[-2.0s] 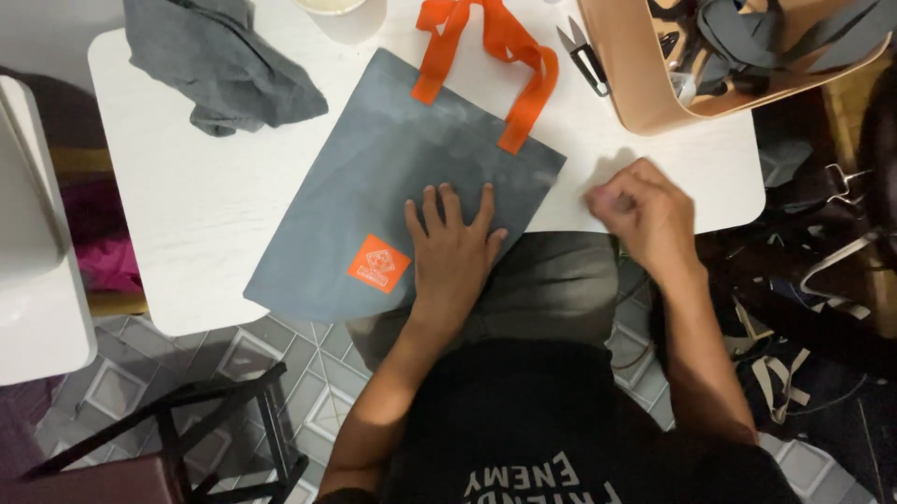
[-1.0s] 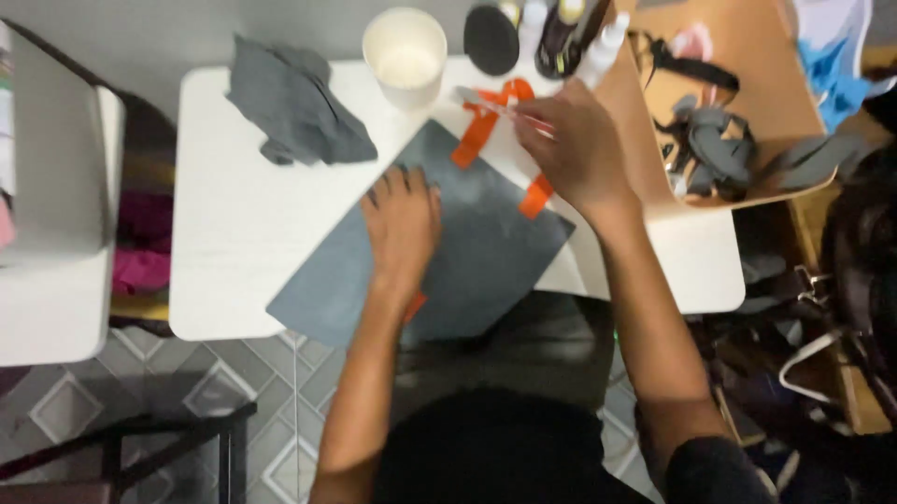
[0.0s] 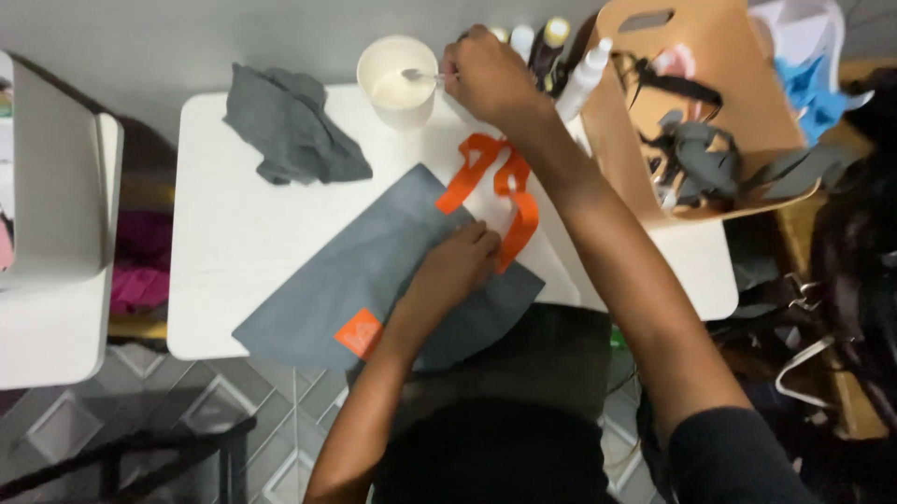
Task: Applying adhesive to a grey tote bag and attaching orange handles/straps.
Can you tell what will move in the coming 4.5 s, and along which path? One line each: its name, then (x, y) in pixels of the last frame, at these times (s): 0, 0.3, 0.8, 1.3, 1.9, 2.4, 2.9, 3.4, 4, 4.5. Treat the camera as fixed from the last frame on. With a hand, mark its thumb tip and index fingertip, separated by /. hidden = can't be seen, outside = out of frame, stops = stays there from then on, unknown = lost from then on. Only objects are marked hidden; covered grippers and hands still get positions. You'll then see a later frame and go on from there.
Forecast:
grey tote bag with orange handles: (385, 273) (383, 274) (399, 269) (399, 269) (406, 298) (401, 290) (402, 287) (406, 292) (397, 277) (400, 271)
small white toothbrush: (435, 76) (458, 105) (476, 119) (419, 85) stops
grey cloth: (292, 126) (292, 126) (292, 126) (290, 131) (405, 200) (410, 184) (439, 197) (390, 203) (428, 249) (446, 272)
left hand: (492, 258)/(496, 240) (474, 265)/(460, 242) (348, 152)/(297, 107) (288, 131)/(247, 107) (370, 271)/(364, 240) (360, 267)/(363, 242) (373, 276)/(357, 242) (389, 283)/(352, 244) (401, 298)/(352, 248) (405, 295)/(351, 247)
right hand: (453, 70)/(448, 73) (479, 119)/(478, 114) (499, 135)/(504, 132) (423, 174)/(432, 118) (385, 249)/(376, 210) (397, 209)/(401, 170) (434, 228)/(442, 172) (388, 221)/(402, 163) (430, 272)/(431, 218) (457, 286)/(459, 236)

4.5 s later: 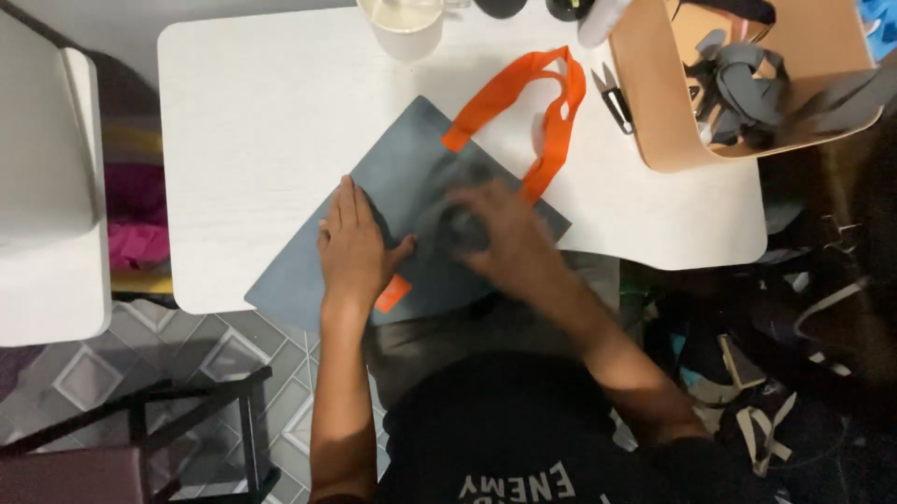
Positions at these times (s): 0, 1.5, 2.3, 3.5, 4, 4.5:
grey tote bag with orange handles: (409, 217) (397, 231) (391, 201) (419, 201) (381, 215) (369, 214)
small white toothbrush: (432, 3) (432, 3) (432, 3) (432, 3) (423, 1) (462, 73)
grey cloth: (460, 217) (419, 201) (519, 149) (278, 101) stops
left hand: (415, 243)/(356, 192) (293, 313)/(295, 319) (227, 211)/(238, 223) (410, 197)/(372, 165) (385, 232)/(340, 213) (474, 212)/(461, 187)
right hand: (471, 232)/(474, 178) (425, 240)/(424, 166) (510, 183)/(520, 118) (405, 64)/(412, 9) (455, 3)/(454, 7) (486, 13)/(499, 22)

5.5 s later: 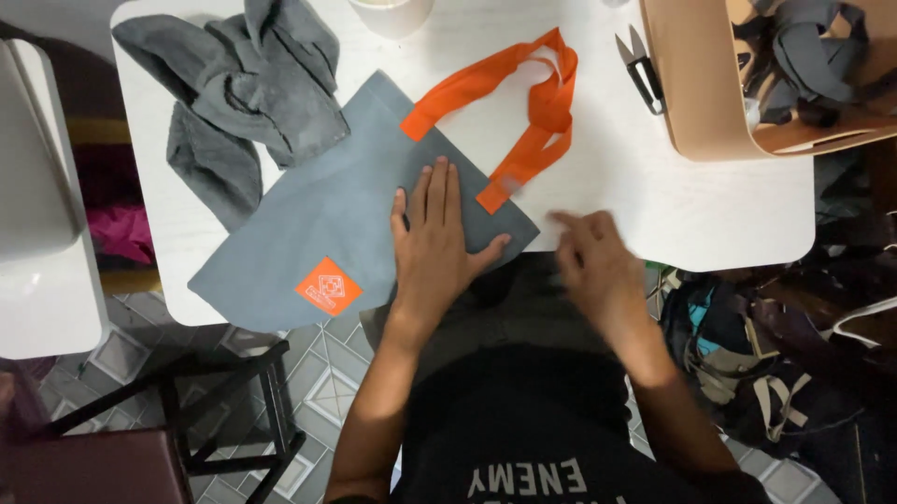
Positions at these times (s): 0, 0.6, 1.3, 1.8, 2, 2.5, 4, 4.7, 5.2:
small white toothbrush: (540, 206) (545, 195) (524, 219) (519, 222) (553, 192) (563, 185) (544, 204) (539, 210) (537, 199)
right hand: (561, 241)/(554, 218) (557, 231)/(548, 209) (551, 233)/(545, 216) (550, 235)/(545, 215) (558, 231)/(552, 214) (568, 224)/(560, 204) (558, 228)/(554, 208) (560, 219)/(554, 203) (565, 209)/(557, 192)

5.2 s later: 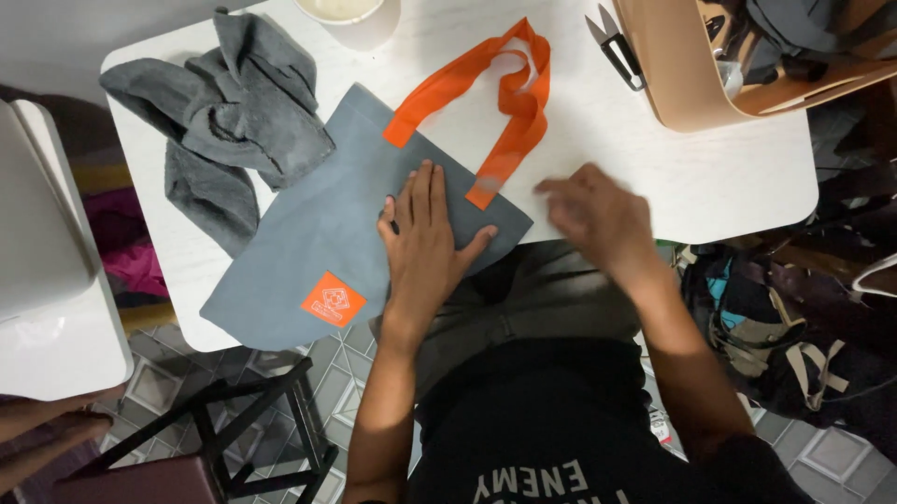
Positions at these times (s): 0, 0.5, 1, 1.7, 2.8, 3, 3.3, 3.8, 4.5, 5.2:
grey tote bag with orange handles: (359, 218) (357, 221) (358, 229) (346, 236) (356, 230) (356, 228) (355, 223) stops
small white toothbrush: (526, 190) (530, 128) outside (527, 42) (573, 163) (552, 176) (547, 177) (576, 126) (534, 192) (555, 158)
left hand: (498, 229)/(437, 170) (497, 227)/(437, 169) (492, 230)/(434, 173) (457, 153)/(442, 155) (560, 78)/(554, 72) (560, 76)/(549, 73) (558, 70)/(547, 73) (558, 51)/(557, 63) stops
right hand: (556, 196)/(546, 181) (548, 136)/(537, 119) outside (559, 75)/(546, 68) (592, 178)/(584, 167) (581, 176)/(575, 164) (573, 176)/(567, 168) (584, 162)/(582, 157) (569, 184)/(581, 189) (566, 183)/(577, 189)

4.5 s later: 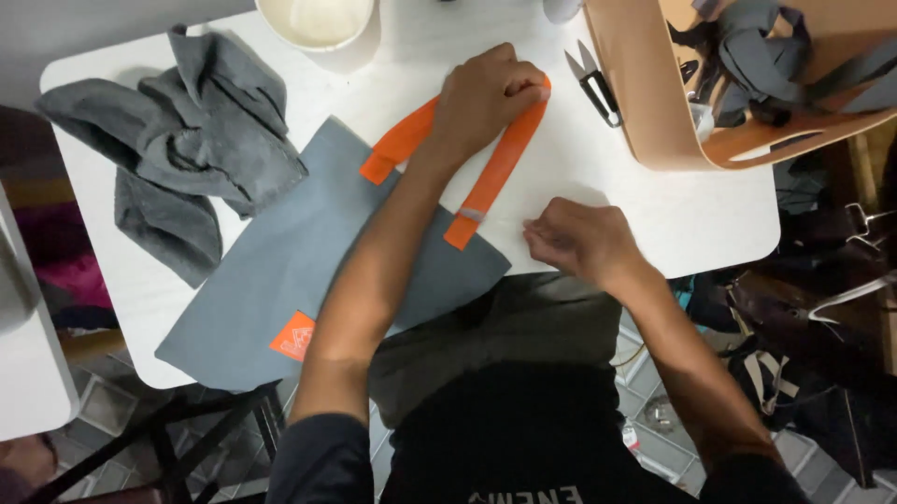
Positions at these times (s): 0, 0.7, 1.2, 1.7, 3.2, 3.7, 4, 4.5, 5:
grey tote bag with orange handles: (322, 255) (324, 251) (322, 248) (321, 252) (323, 255) (326, 251) (326, 271) (320, 270) (311, 276)
small white toothbrush: (510, 224) (532, 191) (491, 239) (525, 196) (521, 206) (539, 186) outside outside (404, 57)
left hand: (539, 81)/(536, 97) (538, 81)/(535, 94) (538, 77)/(534, 92) (538, 81)/(531, 91) (536, 85)/(537, 92) (535, 87)/(534, 90) (514, 107)/(511, 117) (446, 256)/(376, 219) (439, 292)/(377, 239)
right hand: (546, 218)/(557, 223) (542, 217)/(554, 223) (526, 232)/(539, 242) (542, 213)/(561, 223) (534, 217)/(552, 231) (551, 204)/(572, 218) (505, 36)/(507, 30) outside (437, 86)/(443, 55)

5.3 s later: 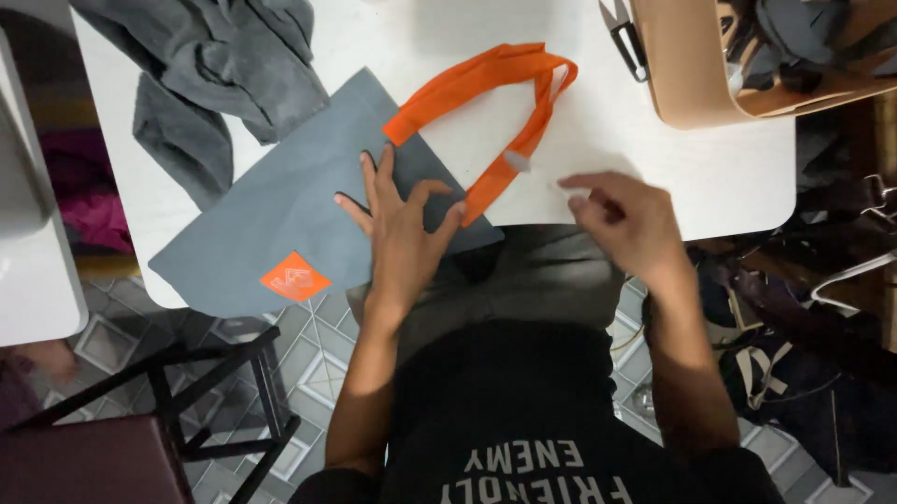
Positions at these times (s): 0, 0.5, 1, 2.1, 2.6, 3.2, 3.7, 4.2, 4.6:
grey tote bag with orange handles: (325, 203) (330, 193) (330, 195) (344, 198) (351, 196) (336, 198) stops
small white toothbrush: (554, 183) (530, 200) (533, 199) (582, 177) (599, 178) (555, 162) (544, 161) (530, 183) (534, 172)
left hand: (461, 209)/(443, 193) (455, 211)/(445, 203) (456, 211)/(447, 204) (498, 192)/(491, 176) (511, 174)/(500, 170) (476, 193)/(463, 204) stops
right hand: (566, 201)/(565, 181) (533, 221)/(549, 218) (535, 221)/(554, 224) (586, 193)/(591, 188) (605, 192)/(609, 185) (550, 188)/(558, 185) (551, 176)/(561, 176) (550, 181)/(557, 178) (550, 183)/(553, 174)

